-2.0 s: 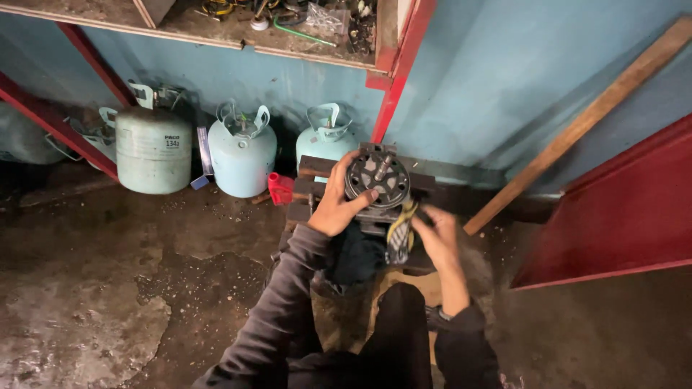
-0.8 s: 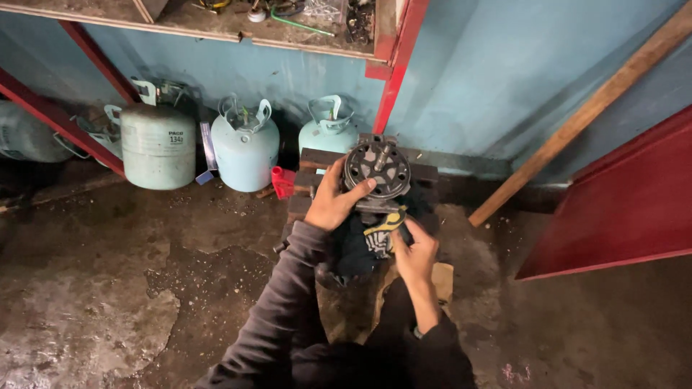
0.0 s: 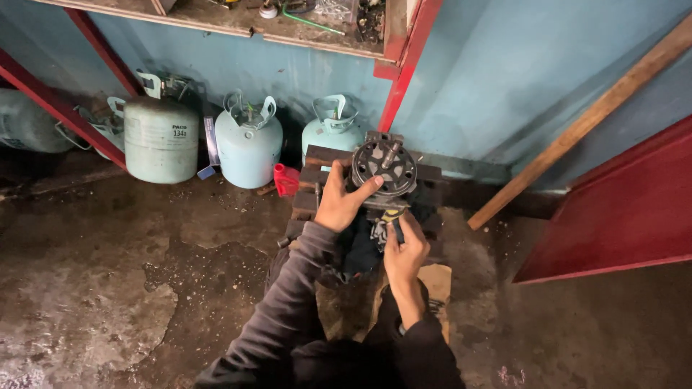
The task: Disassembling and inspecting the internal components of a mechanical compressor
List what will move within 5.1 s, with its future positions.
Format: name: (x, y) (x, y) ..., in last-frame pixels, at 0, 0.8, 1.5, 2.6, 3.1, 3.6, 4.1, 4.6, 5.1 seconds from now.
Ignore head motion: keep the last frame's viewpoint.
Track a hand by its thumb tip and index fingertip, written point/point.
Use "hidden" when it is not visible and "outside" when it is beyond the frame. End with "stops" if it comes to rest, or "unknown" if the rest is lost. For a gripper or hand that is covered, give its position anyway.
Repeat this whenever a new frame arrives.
dark cloth with yellow and white print: (374, 236) (400, 229) (391, 233) (387, 235) (372, 241) (375, 238) stops
Y-shaped socket wrench: (317, 199) (317, 199) (317, 199) (317, 199) (320, 225) (284, 208) (311, 226) (474, 228) (421, 167)
left hand: (385, 178)/(362, 164) (400, 253)/(390, 234) (389, 245)/(386, 243) (347, 253)/(347, 237) (312, 242)/(315, 227) (267, 223)/(270, 206) (296, 251)/(295, 226) (377, 262)/(369, 233) (407, 221)/(360, 147)
right hand: (387, 221)/(394, 209) (440, 206)/(427, 219) (410, 215)/(416, 196) (417, 222)/(433, 195) (380, 241)/(392, 224) (378, 243)/(392, 224) (355, 267)/(379, 236) (465, 231)/(453, 231) (403, 174)/(415, 176)

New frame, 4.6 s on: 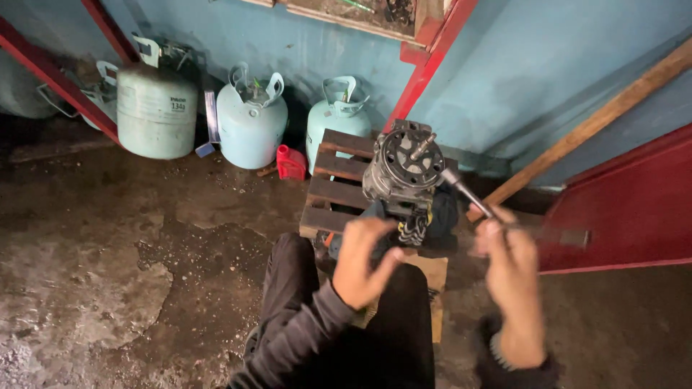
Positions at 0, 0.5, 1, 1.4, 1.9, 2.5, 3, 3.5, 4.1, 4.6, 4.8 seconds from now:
grey metal compressor: (405, 166) (406, 165) (398, 163) (393, 163) (393, 163) (393, 163) (391, 170) (389, 174) (392, 171) (398, 160) (401, 160)
Y-shaped socket wrench: (500, 224) (453, 159) (437, 160) (436, 159) (453, 154) (445, 152) (408, 130) (397, 133) (405, 128) (427, 71) (425, 80)
left hand: (401, 254)/(395, 223) (429, 213)/(385, 134) (425, 210)/(383, 141) (383, 223)/(332, 159) (345, 217)/(336, 218) (381, 224)/(343, 166) (405, 206)/(372, 137) (404, 206)/(373, 138) (403, 205)/(374, 144) (395, 208)/(373, 144) (394, 206)/(375, 145)
right hand: (490, 226)/(475, 225) (434, 165)/(446, 167) (423, 166)/(431, 161) (418, 158)/(427, 156) (425, 152)/(442, 155) (418, 154)/(428, 151) (391, 127)/(402, 124) (379, 133)/(387, 128) (389, 129)/(402, 126) (418, 74)/(445, 83) (418, 84)/(441, 89)

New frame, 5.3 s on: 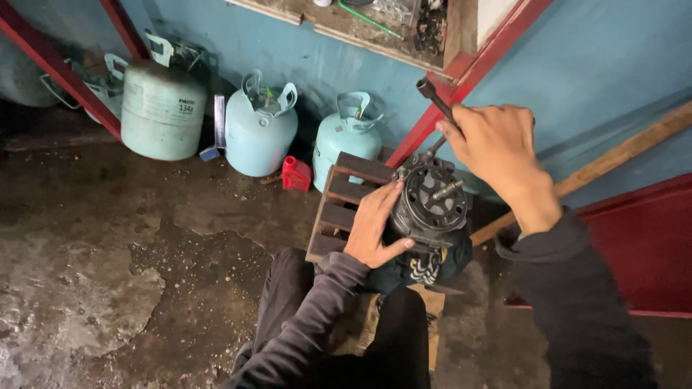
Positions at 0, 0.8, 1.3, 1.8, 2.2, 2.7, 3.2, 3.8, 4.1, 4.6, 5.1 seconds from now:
grey metal compressor: (429, 203) (432, 203) (433, 206) (439, 208) (444, 210) (444, 209) (444, 211) (444, 218) stops
Y-shaped socket wrench: (454, 121) (480, 130) (537, 213) (456, 247) (453, 241) (454, 241) (466, 256) stops
left hand: (416, 244)/(403, 183) (416, 241)/(406, 190) (408, 252)/(383, 177) (448, 234)/(442, 170) (448, 232)/(446, 168) (452, 230)/(442, 168) (450, 235)/(442, 167) (358, 233)/(364, 233) (400, 354)/(381, 354) (402, 361)/(390, 357) (376, 348)/(376, 342)
right hand: (446, 128)/(468, 135) (470, 127)/(488, 136) (531, 203)/(522, 218) (455, 240)/(462, 251) (440, 237)/(458, 236) (451, 238)/(465, 233) (500, 296)/(511, 277) outside (540, 368)/(528, 380) (461, 344)/(469, 350) (410, 335)/(409, 341)

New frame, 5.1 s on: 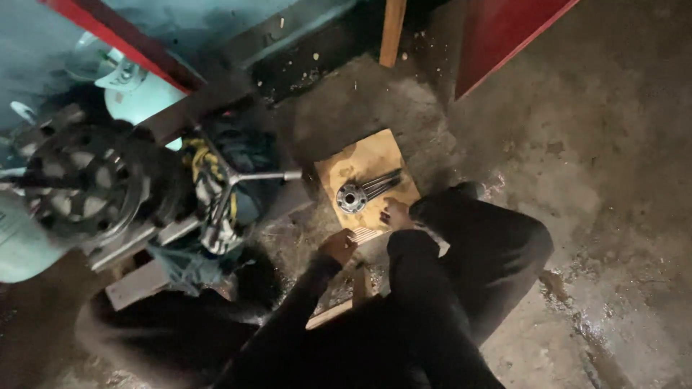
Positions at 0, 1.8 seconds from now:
left hand: (356, 244)/(354, 238) (363, 237)/(354, 218)
right hand: (385, 199)/(390, 203) (375, 180)/(385, 180)

